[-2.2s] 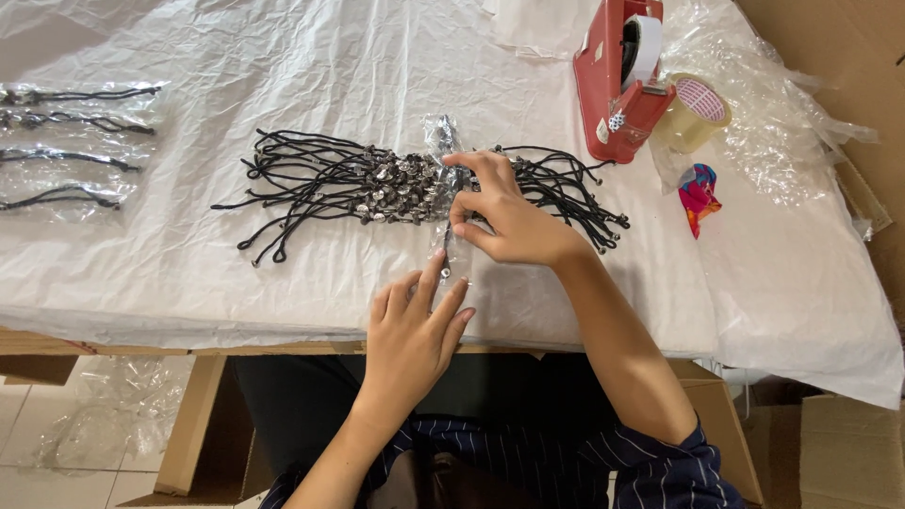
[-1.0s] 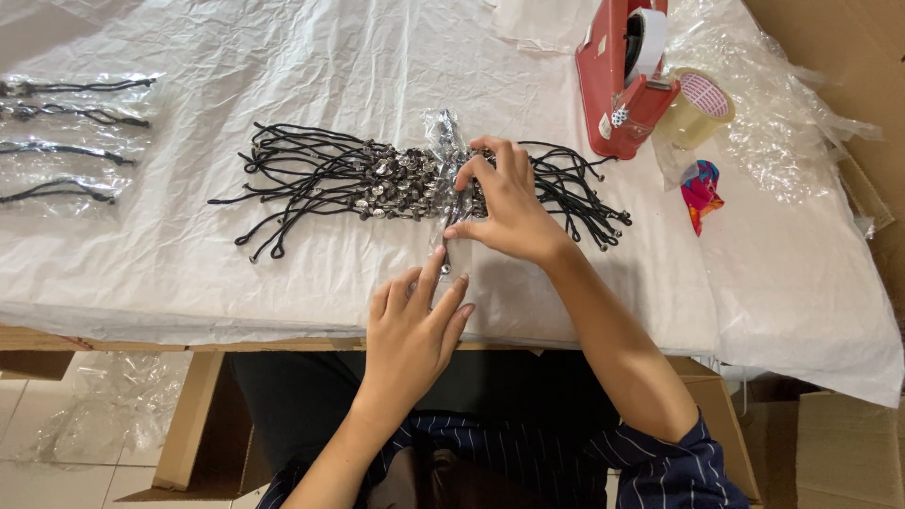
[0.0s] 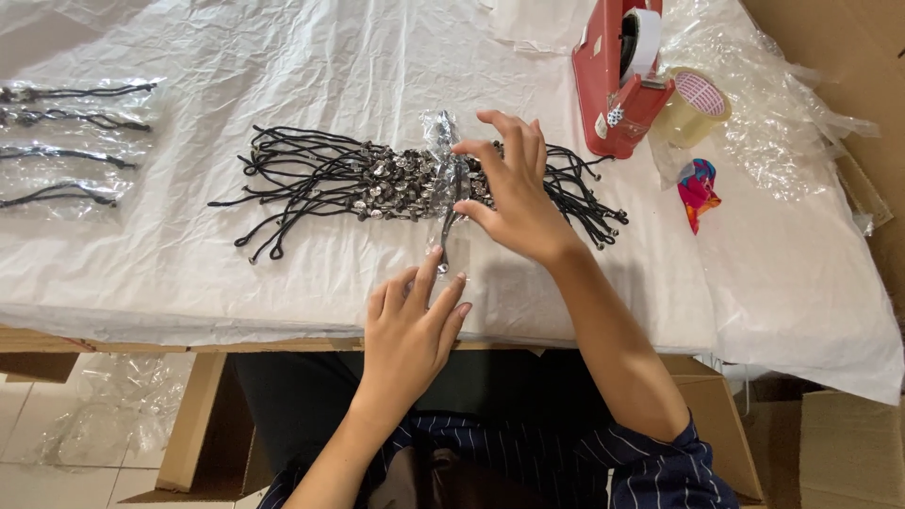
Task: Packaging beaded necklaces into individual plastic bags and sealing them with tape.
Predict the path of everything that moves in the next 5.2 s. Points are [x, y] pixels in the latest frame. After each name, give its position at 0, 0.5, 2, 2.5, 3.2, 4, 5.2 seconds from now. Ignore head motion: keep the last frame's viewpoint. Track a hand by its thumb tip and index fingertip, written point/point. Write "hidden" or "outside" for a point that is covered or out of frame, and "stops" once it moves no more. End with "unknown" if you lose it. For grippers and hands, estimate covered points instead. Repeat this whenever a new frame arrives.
beaded necklace in clear bag: [448, 191] [450, 192] [462, 187] [297, 205] [103, 51] [69, 72] [116, 54]
left hand: [470, 304]/[460, 280] [468, 307]/[474, 267] [408, 263]/[390, 220] [176, 229]/[140, 195] [38, 103]/[17, 94] [87, 111]/[73, 99] [78, 83]/[58, 63]
right hand: [456, 209]/[454, 152] [475, 235]/[452, 204] [546, 116]/[524, 117] [398, 180]/[388, 172] [162, 48]/[167, 35] [154, 68]/[150, 59] [417, 161]/[400, 138]

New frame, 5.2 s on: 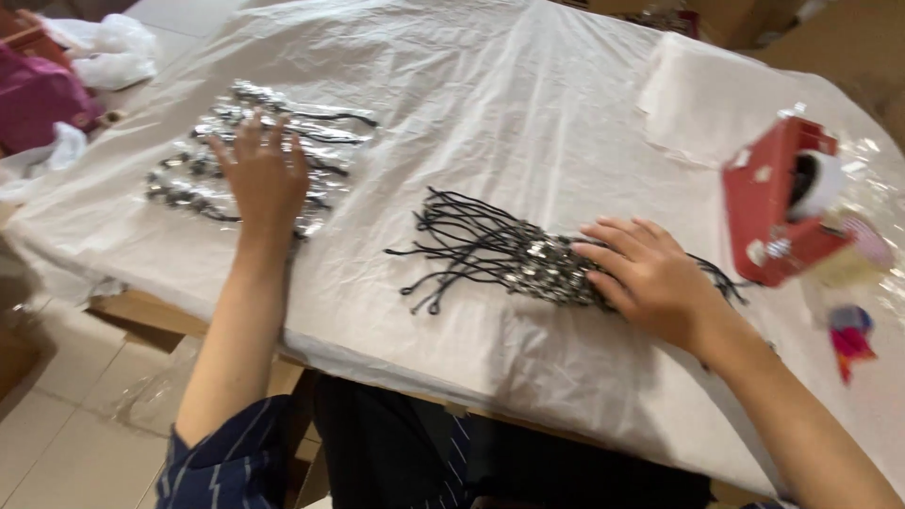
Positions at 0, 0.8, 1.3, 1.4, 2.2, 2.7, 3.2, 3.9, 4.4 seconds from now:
black cord necklace with silver beads: hidden [648, 253] [668, 259] [661, 254] [649, 236] [619, 230] [619, 241] [642, 220] [655, 192]
left hand: [297, 139]/[286, 120] [640, 259]/[633, 253] [645, 267]/[649, 255] [639, 251]/[646, 242] [574, 217]/[576, 204] [534, 163]/[535, 162] [531, 140]/[539, 135] [526, 122]/[520, 111] [483, 111]/[471, 95]
right hand: [591, 277]/[578, 251] [648, 296]/[652, 272] [690, 267]/[688, 258] [671, 281]/[680, 262] [726, 253]/[720, 240] [744, 255]/[745, 253] [804, 231]/[809, 237] [890, 227]/[879, 209] outside/[901, 211]

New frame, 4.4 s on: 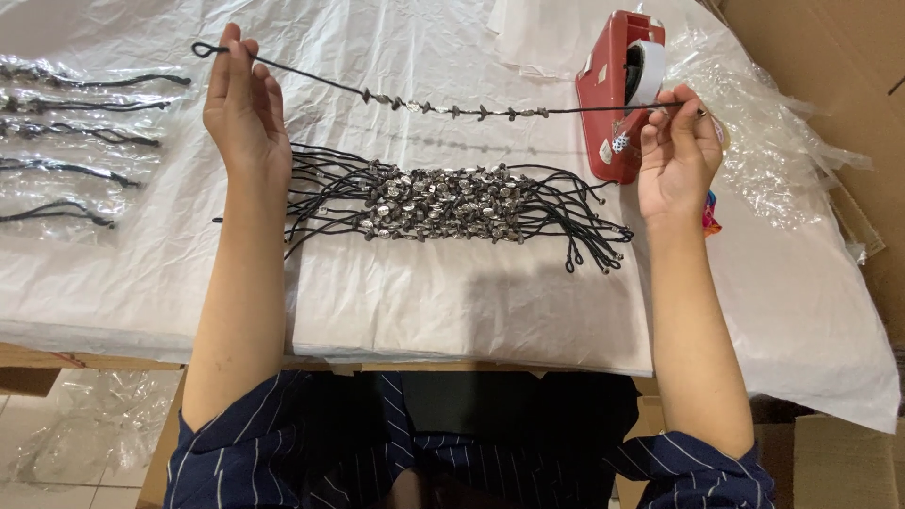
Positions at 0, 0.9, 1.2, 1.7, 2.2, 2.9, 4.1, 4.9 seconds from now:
black cord necklace with silver beads: [455, 110] [480, 178] [486, 183] [488, 182] [490, 181] stops
left hand: [237, 44]/[233, 30] [464, 181]/[464, 167] [481, 202]/[484, 183] [484, 209]/[489, 190] [485, 205]/[493, 191] [490, 204]/[495, 188] [484, 207]/[489, 196] [490, 203]/[496, 197]
right hand: [689, 103]/[679, 91] [490, 203]/[487, 194] [491, 202]/[489, 196] [497, 200]/[497, 194] stops

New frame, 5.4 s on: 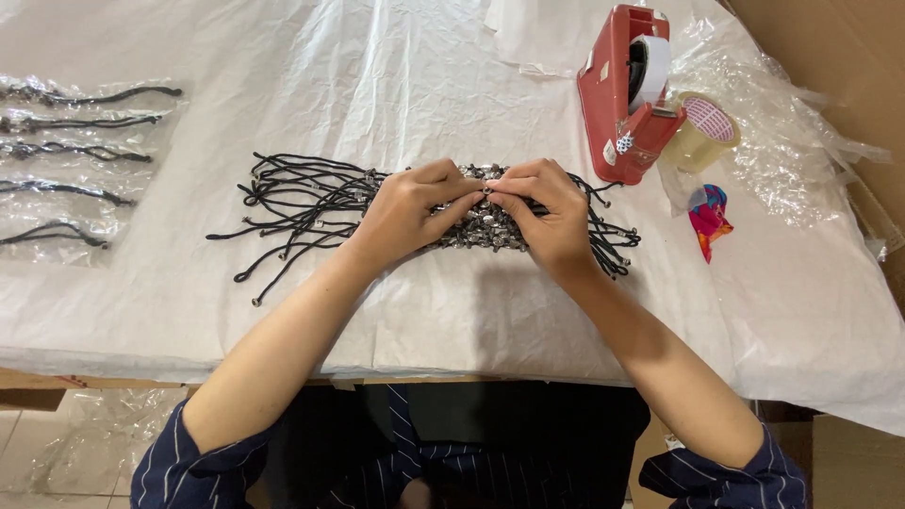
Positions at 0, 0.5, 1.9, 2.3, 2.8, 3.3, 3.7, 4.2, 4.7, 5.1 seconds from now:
black cord necklace with silver beads: [482, 180] [481, 181] [481, 180] [481, 180] [483, 184] [499, 165] [529, 162] [550, 161] [547, 155] [497, 123]
left hand: [478, 199]/[485, 188] [475, 202]/[484, 190] [474, 197]/[483, 188] [473, 193]/[480, 185] [483, 211]/[478, 191] [461, 171]/[460, 166] [461, 183]/[464, 181] [468, 199]/[476, 167] [468, 200]/[476, 171] [422, 127]/[417, 101]
right hand: [487, 192]/[489, 186] [481, 196]/[482, 189] [483, 197]/[485, 188] [484, 199]/[484, 187] [492, 196]/[489, 189] [603, 156]/[611, 150] [692, 121]/[702, 119] [714, 104]/[723, 103] [698, 108]/[704, 104] [644, 114]/[652, 106]

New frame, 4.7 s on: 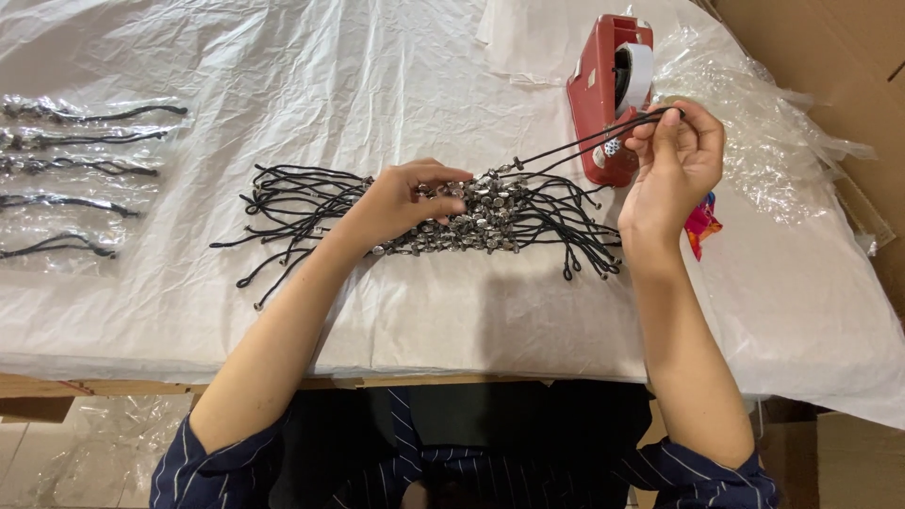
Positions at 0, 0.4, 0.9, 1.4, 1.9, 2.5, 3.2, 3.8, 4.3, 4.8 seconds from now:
black cord necklace with silver beads: [534, 161] [486, 132] [404, 144] [390, 171] [387, 172] [391, 177] [368, 177] [371, 177] [387, 173] [360, 174]
clear plastic bag: hidden hidden hidden hidden [786, 132] [441, 140] [425, 136] [440, 121] [470, 134] [460, 123]
left hand: [460, 206]/[468, 178] [414, 137]/[408, 113] [335, 94]/[338, 79] [352, 97]/[358, 82] [357, 98]/[365, 87] [358, 98]/[382, 104] [371, 110]/[366, 103] [382, 115]/[371, 108] [431, 153]/[411, 115] [355, 98]/[357, 101]
right hand: [678, 113]/[683, 109] [627, 120]/[634, 113] [520, 178]/[516, 179] [750, 169]/[804, 145] [786, 122]/[790, 127] [506, 187]/[493, 186] [501, 167]/[510, 140] [542, 136]/[546, 129] [592, 120]/[586, 127] [609, 114]/[615, 108]

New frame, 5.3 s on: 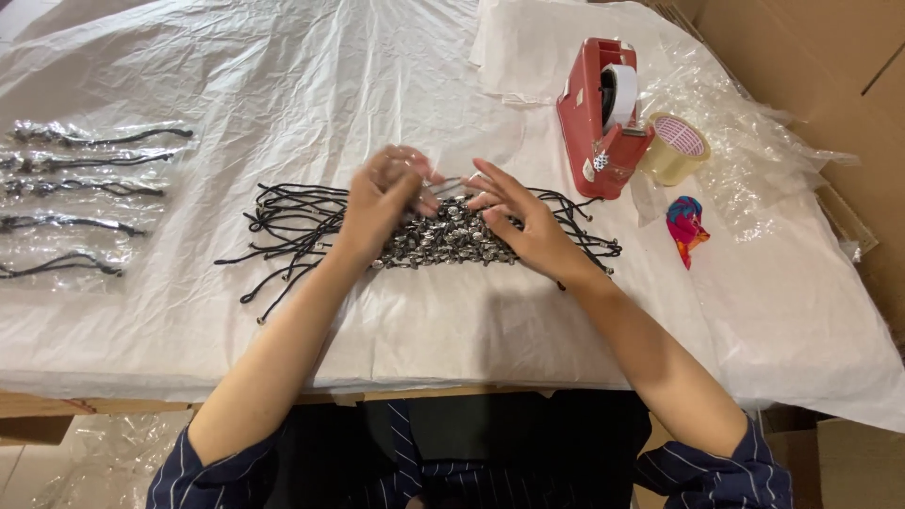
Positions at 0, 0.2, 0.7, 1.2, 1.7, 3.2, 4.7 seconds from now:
black cord necklace with silver beads: [421, 202] [441, 217] [437, 230] [438, 233] [439, 241] [595, 224] [507, 259]
clear plastic bag: [460, 153] [484, 125] [427, 146] [415, 150] [390, 144] [343, 138] [412, 151]
left hand: [425, 172]/[423, 162] [461, 202]/[464, 190] [463, 194]/[461, 193] [485, 196]/[458, 191] [476, 216]/[474, 203] [398, 146]/[402, 145] [450, 177]/[443, 183]
right hand: [482, 214]/[477, 158] [500, 198]/[485, 167] [473, 224]/[489, 187] [473, 226]/[483, 192] [476, 215]/[493, 189] [643, 142]/[626, 137] [477, 215]/[479, 193]

